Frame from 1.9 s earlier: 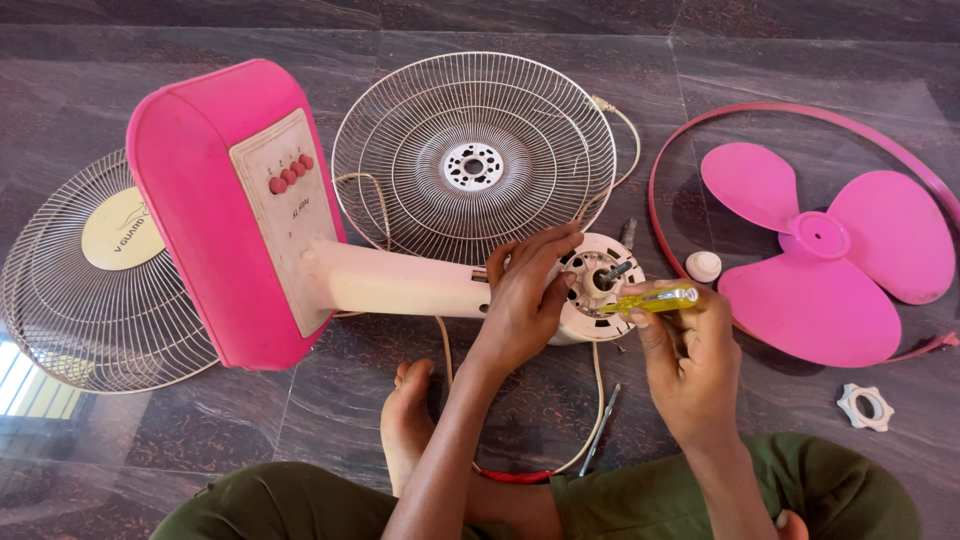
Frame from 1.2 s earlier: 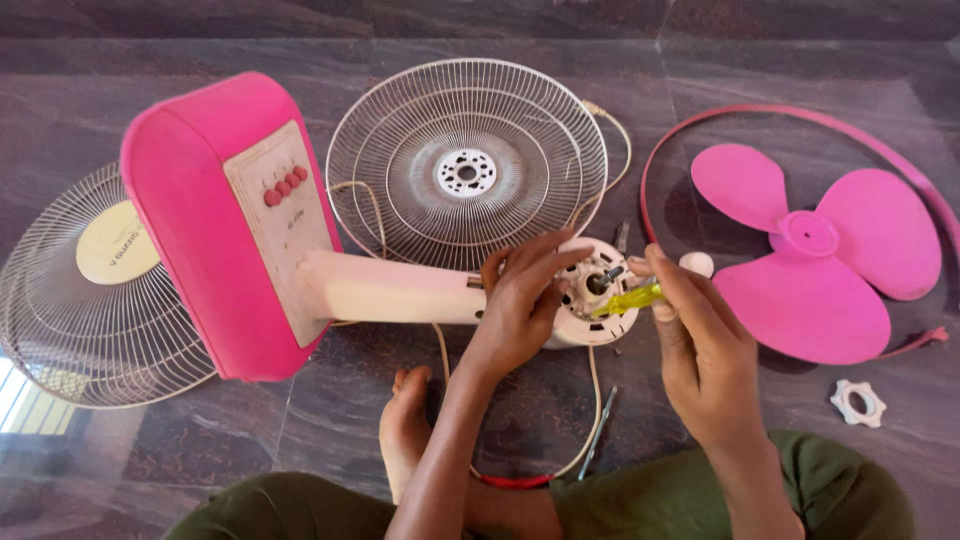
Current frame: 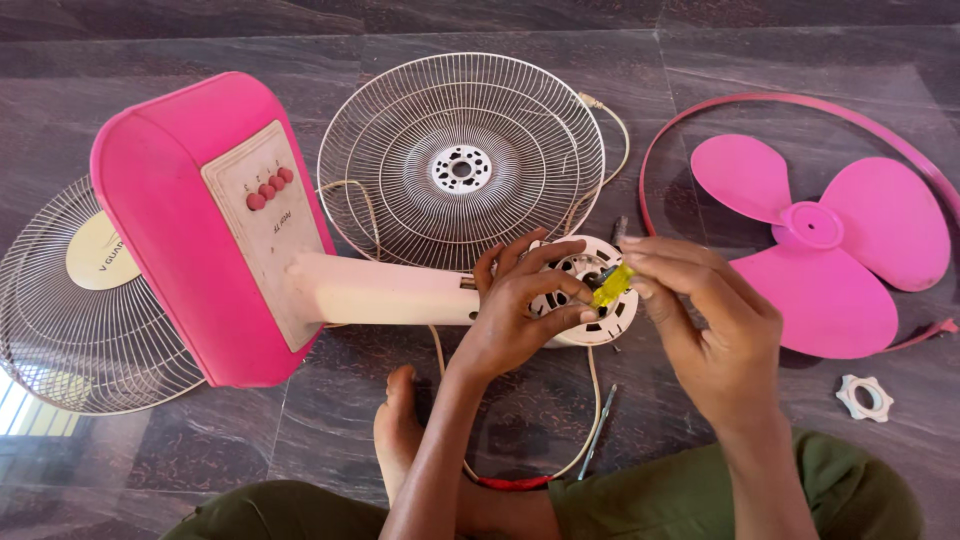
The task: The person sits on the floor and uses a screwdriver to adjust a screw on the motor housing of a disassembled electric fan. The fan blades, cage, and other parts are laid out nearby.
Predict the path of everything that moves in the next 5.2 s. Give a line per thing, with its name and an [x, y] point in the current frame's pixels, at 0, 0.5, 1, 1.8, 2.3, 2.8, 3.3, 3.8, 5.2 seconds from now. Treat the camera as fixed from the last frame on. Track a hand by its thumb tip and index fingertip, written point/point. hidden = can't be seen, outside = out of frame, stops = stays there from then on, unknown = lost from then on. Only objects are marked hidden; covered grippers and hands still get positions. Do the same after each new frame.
right hand: [633, 277]/[638, 258] [640, 291]/[630, 260] [641, 290]/[637, 259] [620, 293]/[642, 263] [627, 301]/[648, 276] [625, 294]/[649, 272] [616, 296]/[639, 267] [610, 310]/[623, 266] [632, 314]/[624, 264]

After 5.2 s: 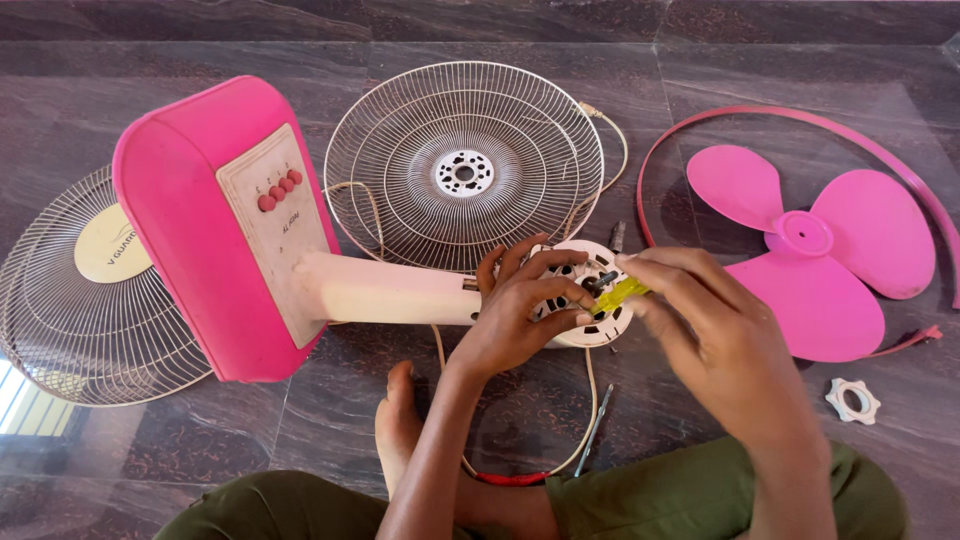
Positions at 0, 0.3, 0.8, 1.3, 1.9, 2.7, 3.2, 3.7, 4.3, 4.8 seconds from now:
yellow tester screwdriver: [618, 294] [624, 304] [616, 293] [585, 291] [579, 295] [624, 307] [629, 304] [633, 300] [630, 291] [628, 290]
left hand: [592, 325]/[590, 311] [577, 313]/[592, 298] [544, 274]/[559, 228] [531, 278]/[540, 232] [538, 286]/[529, 232] [570, 295]/[549, 220] stops
right hand: [634, 314]/[626, 267] [624, 307]/[650, 276] [651, 313]/[632, 256] [603, 297]/[608, 272] [588, 309]/[606, 285] [630, 324]/[644, 284] [634, 310]/[649, 267] [644, 312]/[656, 273] stops

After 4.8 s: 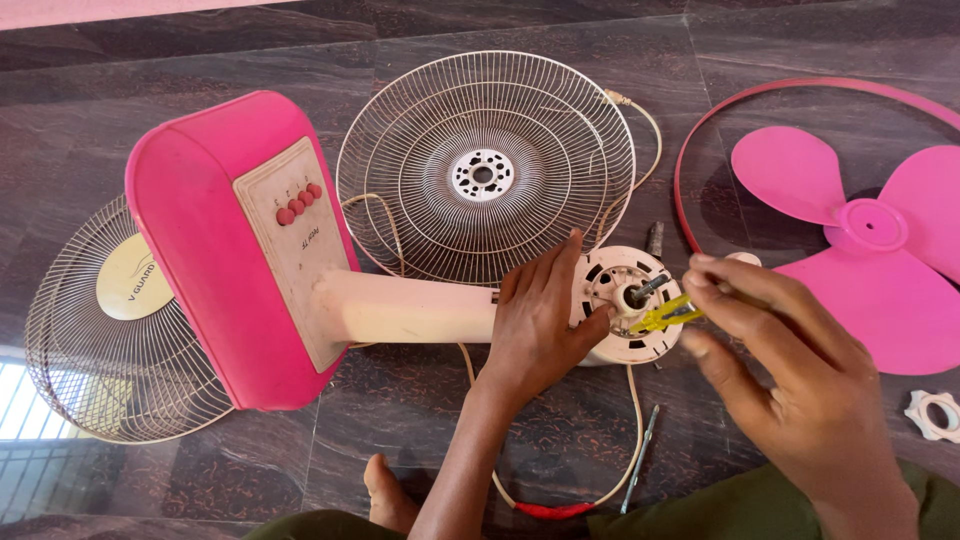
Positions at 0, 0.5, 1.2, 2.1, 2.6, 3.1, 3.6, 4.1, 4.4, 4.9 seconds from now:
right hand: [687, 346]/[699, 298] [686, 339]/[708, 308] [689, 328]/[689, 291] [688, 326]/[700, 291] [689, 328]/[702, 295] [687, 337]/[707, 301] [691, 337]/[702, 310] [693, 339]/[698, 305] [703, 330]/[707, 307] [690, 335]/[709, 293]

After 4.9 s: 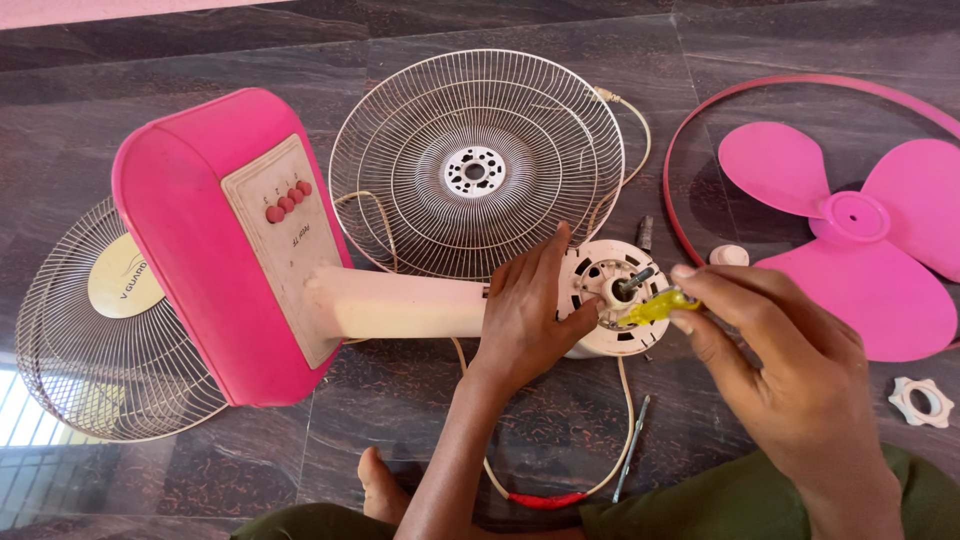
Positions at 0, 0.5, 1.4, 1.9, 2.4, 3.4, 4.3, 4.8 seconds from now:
right hand: [674, 325]/[692, 283] [675, 322]/[695, 284] [693, 315]/[691, 274] [680, 326]/[686, 276] [681, 324]/[687, 286] [681, 319]/[698, 288] [694, 315]/[699, 287] [680, 316]/[692, 276]

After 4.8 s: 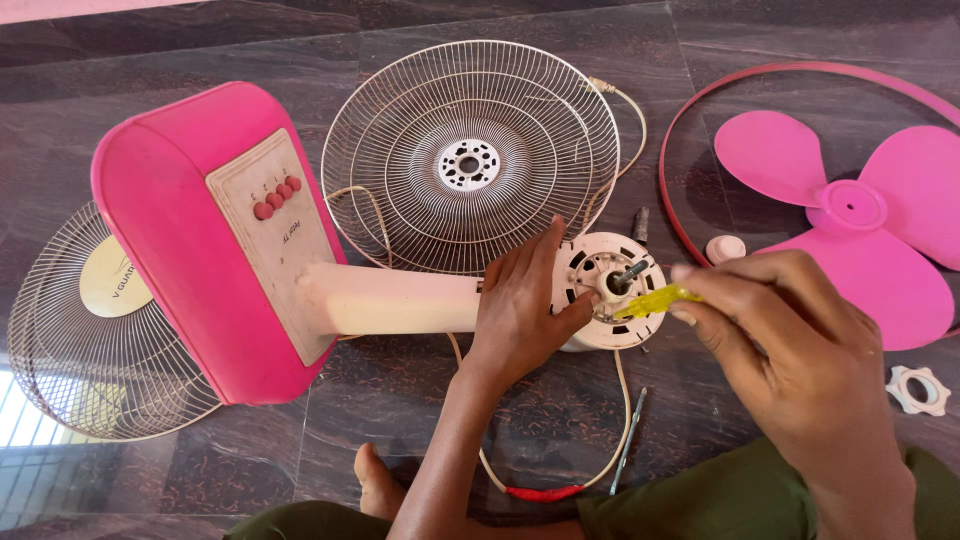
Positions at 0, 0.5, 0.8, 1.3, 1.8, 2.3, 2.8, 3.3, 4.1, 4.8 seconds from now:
right hand: [674, 315]/[686, 274] [672, 325]/[696, 289] [668, 323]/[689, 291] [682, 311]/[681, 273] [693, 315]/[680, 278] [687, 321]/[679, 278] [695, 320]/[670, 271] [679, 322]/[676, 285] [663, 318]/[689, 283] [664, 317]/[675, 273]

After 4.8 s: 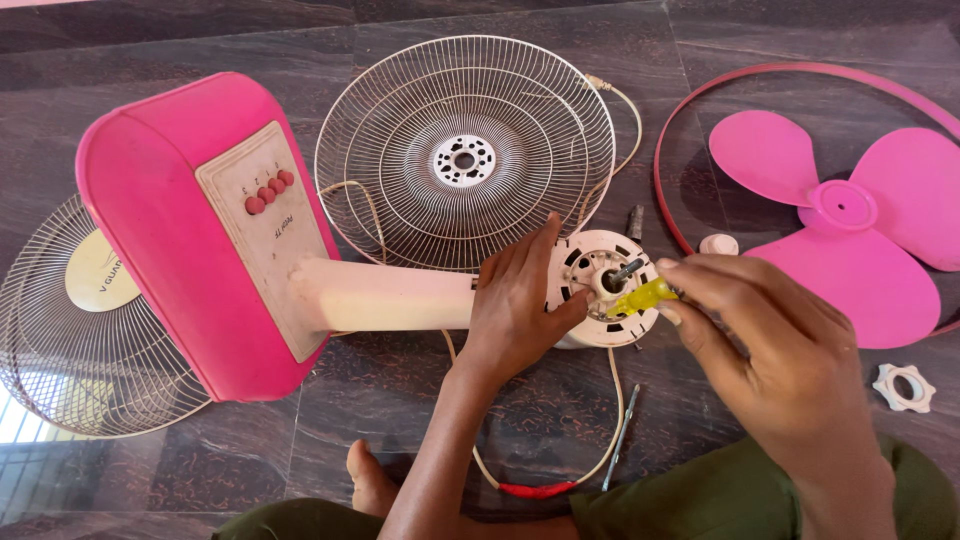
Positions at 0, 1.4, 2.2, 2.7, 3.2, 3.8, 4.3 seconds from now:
yellow tester screwdriver: [641, 297] [646, 302] [637, 308] [742, 285] [667, 355] [657, 366] [657, 366]
small metal screw: [638, 347] [638, 347] [638, 347] hidden hidden hidden [656, 263]
left hand: [584, 298]/[549, 215] [581, 297]/[547, 218] [583, 298]/[549, 215] [581, 296]/[547, 213] [575, 280]/[553, 220] [573, 281]/[551, 222] [560, 278]/[552, 222]
right hand: [663, 314]/[674, 270] [656, 321]/[689, 280] [652, 320]/[670, 280] [780, 243]/[775, 222] [665, 309]/[660, 299] [626, 309]/[631, 278] [671, 263]/[662, 243]

